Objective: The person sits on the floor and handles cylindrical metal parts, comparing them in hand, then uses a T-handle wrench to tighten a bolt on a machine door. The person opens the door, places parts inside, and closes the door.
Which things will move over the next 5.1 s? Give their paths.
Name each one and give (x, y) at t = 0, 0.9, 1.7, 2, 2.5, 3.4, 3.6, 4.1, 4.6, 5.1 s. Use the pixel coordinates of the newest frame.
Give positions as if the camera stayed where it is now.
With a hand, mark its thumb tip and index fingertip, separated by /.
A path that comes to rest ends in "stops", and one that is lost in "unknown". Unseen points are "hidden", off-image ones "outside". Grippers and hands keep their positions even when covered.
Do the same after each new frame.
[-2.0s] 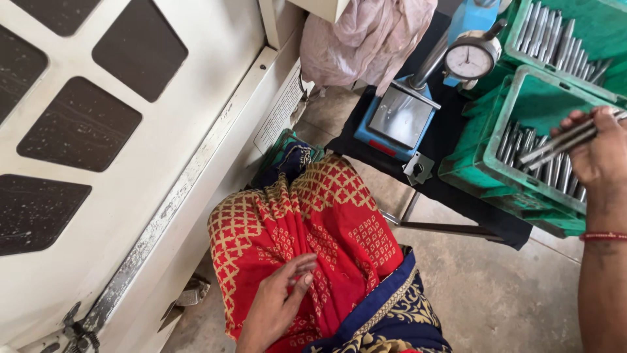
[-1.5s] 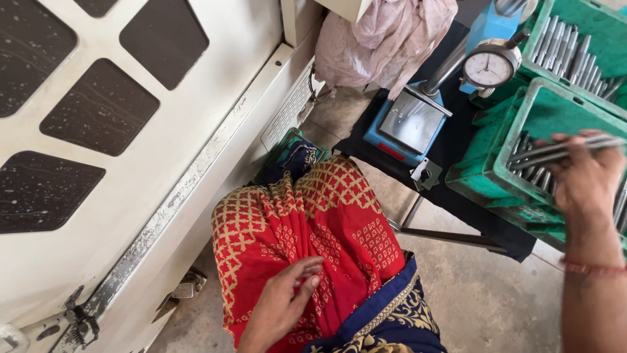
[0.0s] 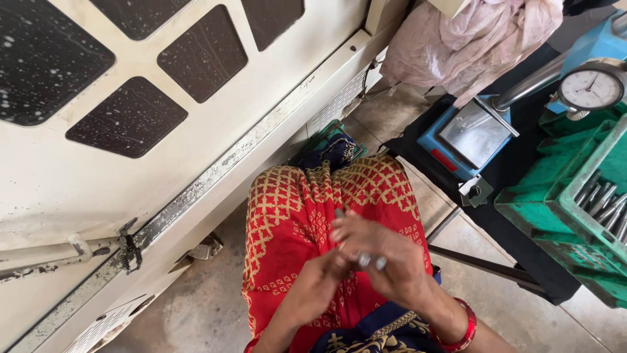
cylindrical steel rod: (359, 253) (301, 249) (224, 249) outside outside outside outside outside outside outside
cylindrical steel rod: (375, 257) (305, 239) (341, 262) (308, 264) (22, 279) (6, 284) (5, 287) (1, 285) (3, 270) (10, 273)
left hand: (346, 256)/(364, 255) (290, 232)/(301, 219) (228, 255)/(234, 238) outside outside outside outside outside outside outside
right hand: (347, 251)/(340, 249) (319, 275)/(315, 243) (327, 276)/(320, 268) (288, 267)/(280, 255) (18, 313)/outside outside outside outside outside outside

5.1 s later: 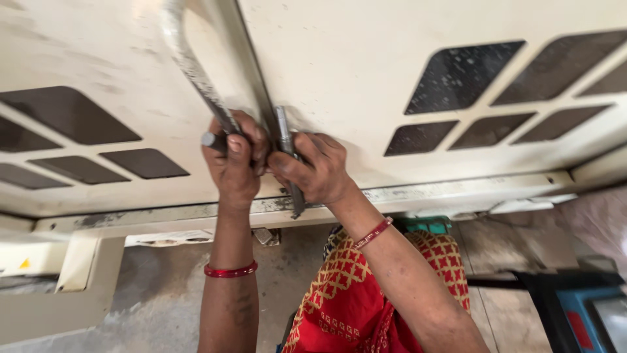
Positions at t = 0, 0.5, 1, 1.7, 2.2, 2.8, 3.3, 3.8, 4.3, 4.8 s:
cylindrical steel rod: (217, 143) (202, 139) (219, 138) (243, 142) (231, 142) (164, 161) (173, 160) (178, 165) (188, 166) (190, 169)
cylindrical steel rod: (290, 162) (290, 160) (306, 158) (317, 158) (298, 164) (284, 171) (282, 176) (284, 179) (283, 181) (283, 184)
left hand: (232, 144)/(252, 132) (208, 136)/(243, 129) (230, 133)/(261, 129) (255, 140)/(273, 131) (244, 137)/(265, 128) (165, 148)/(188, 93) (117, 124)/(223, 111) (127, 129)/(222, 129) (144, 134)/(230, 128) (148, 140)/(233, 133)
right hand: (265, 169)/(273, 157) (261, 163)/(275, 159) (279, 171)/(291, 157) (289, 164)/(305, 156) (273, 169)/(285, 159) (263, 166)/(269, 168) (259, 176)/(267, 171) stops

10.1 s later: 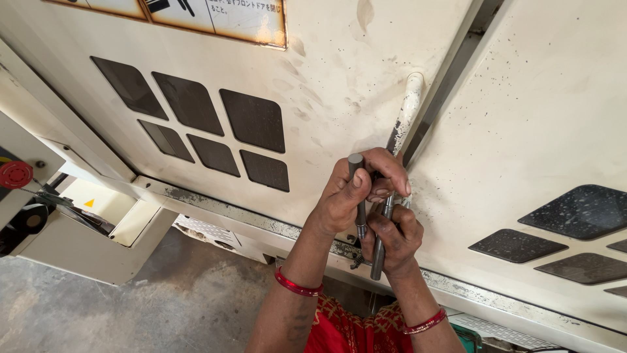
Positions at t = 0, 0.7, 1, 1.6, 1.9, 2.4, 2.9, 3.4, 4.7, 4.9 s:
cylindrical steel rod: (382, 236) (378, 241) (375, 245) (371, 253) (375, 257) (446, 274) (406, 226) (392, 236) stops
right hand: (363, 220)/(371, 221) (359, 225)/(366, 221) (356, 228)/(367, 230) (356, 231)/(359, 232) (357, 240)/(358, 241) (464, 275)/(417, 252) (378, 228)/(393, 199) (371, 213)/(375, 207) (370, 215)/(371, 210) (370, 215)/(370, 211)

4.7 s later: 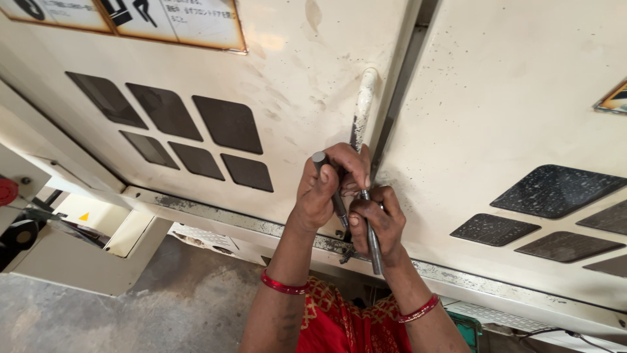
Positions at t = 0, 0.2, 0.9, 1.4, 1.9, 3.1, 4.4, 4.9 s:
left hand: (321, 170)/(359, 182) (321, 172)/(358, 182) (321, 174)/(358, 184) (322, 175)/(358, 185) (322, 174)/(359, 183) (320, 174)/(359, 182) (340, 181)/(363, 196) (341, 180)/(363, 195)
right hand: (350, 211)/(351, 206) (350, 211)/(351, 207) (351, 213)/(352, 208) (348, 213)/(350, 210) (349, 213)/(351, 210) (341, 238)/(347, 212) (351, 230)/(348, 208) (351, 228)/(350, 213)

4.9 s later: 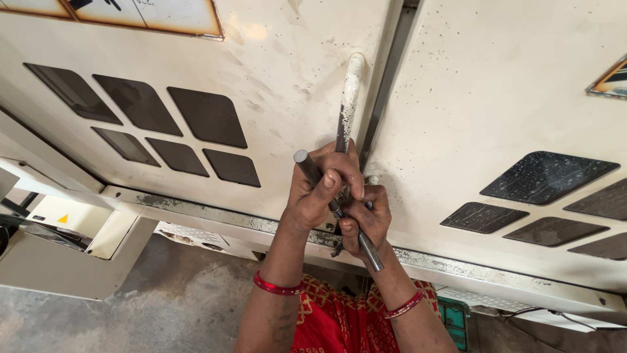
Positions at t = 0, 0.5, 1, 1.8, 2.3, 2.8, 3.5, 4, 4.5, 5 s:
cylindrical steel rod: (361, 234) (360, 236) (361, 237) (362, 238) (362, 237) (362, 238) (361, 239) (361, 241) (378, 246) (396, 223)
right hand: (343, 223)/(341, 208) (344, 224)/(339, 207) (342, 224)/(341, 209) (342, 225)/(341, 212) (344, 223)/(344, 215) (343, 224)/(343, 217) (342, 225)/(344, 216) (343, 226)/(344, 213) (372, 227)/(360, 199) (421, 204)/(373, 210)

